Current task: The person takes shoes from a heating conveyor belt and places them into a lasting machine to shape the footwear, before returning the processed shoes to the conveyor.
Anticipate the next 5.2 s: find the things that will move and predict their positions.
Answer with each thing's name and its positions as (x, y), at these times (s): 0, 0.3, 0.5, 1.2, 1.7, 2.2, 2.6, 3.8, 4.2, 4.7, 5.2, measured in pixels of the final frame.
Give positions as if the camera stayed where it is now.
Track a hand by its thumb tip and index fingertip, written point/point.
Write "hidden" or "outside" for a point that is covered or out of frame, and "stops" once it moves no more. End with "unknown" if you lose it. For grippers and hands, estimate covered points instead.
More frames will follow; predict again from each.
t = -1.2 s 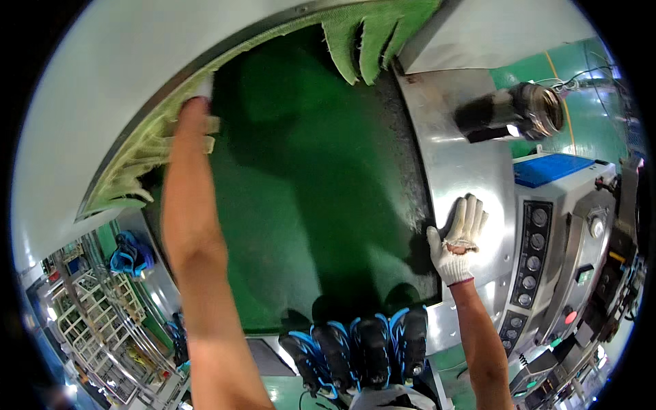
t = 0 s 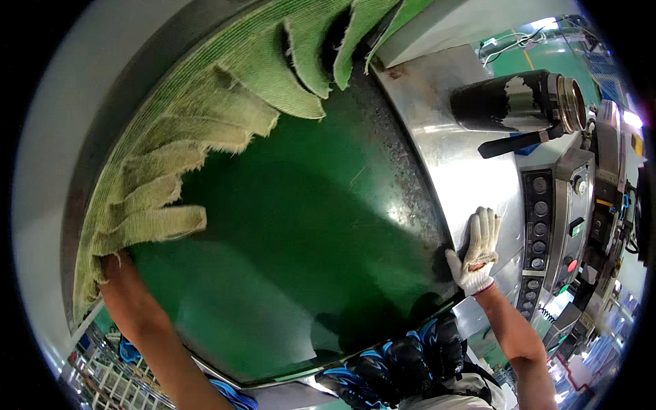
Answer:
black and blue sneaker: hidden hidden hidden (328, 321) (516, 390) (581, 335) (576, 327) (604, 188) (635, 229) stops
black and blue sneaker: hidden hidden hidden (620, 206) (620, 206) (620, 206) (606, 184) (471, 308) (489, 316) (471, 317) (471, 317)
black and blue sneaker: hidden hidden hidden hidden (597, 316) (597, 316) (597, 316) (597, 316) (597, 316) (597, 316) (575, 288)
left hand: (109, 260)/(118, 242) (103, 279)/(113, 259) (109, 276)/(119, 259) (320, 331)/(321, 308) (471, 377)/(489, 362) unknown
right hand: (450, 253)/(476, 215) (450, 251)/(474, 215) (448, 253)/(474, 216) (454, 269)/(468, 230) (473, 387)/(492, 350) (564, 352)/(568, 327) (563, 354)/(562, 331) (608, 170)/(602, 166) (560, 289)/(577, 268) (575, 330)/(580, 320) (578, 279)/(578, 277)

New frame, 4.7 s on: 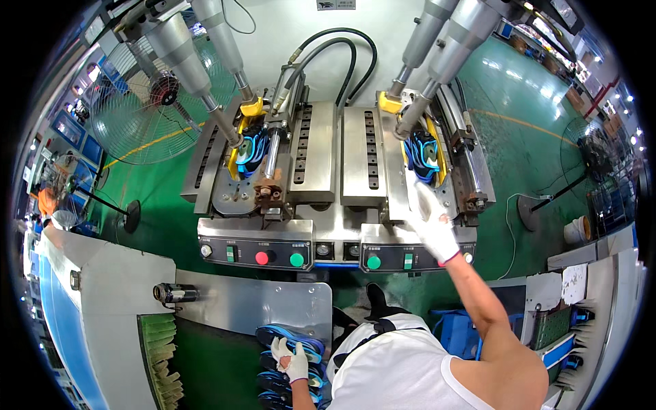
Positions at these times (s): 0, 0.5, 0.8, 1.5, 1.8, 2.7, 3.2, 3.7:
black and blue sneaker: (422, 156) (433, 150) (440, 148) (270, 315) (271, 318) hidden hidden hidden
left hand: (299, 345)/(285, 341) (324, 365)/(302, 371) (312, 386)/(293, 392) (287, 392)/(273, 391) (274, 377)/(260, 371) (480, 387)/(497, 375) (526, 406)/(535, 406) (527, 408)/(537, 404)
right hand: (406, 215)/(419, 186) (425, 142)/(424, 141) (444, 135)/(439, 138) (292, 325)/(296, 306) (293, 328)/(301, 319) outside outside/(354, 409) outside

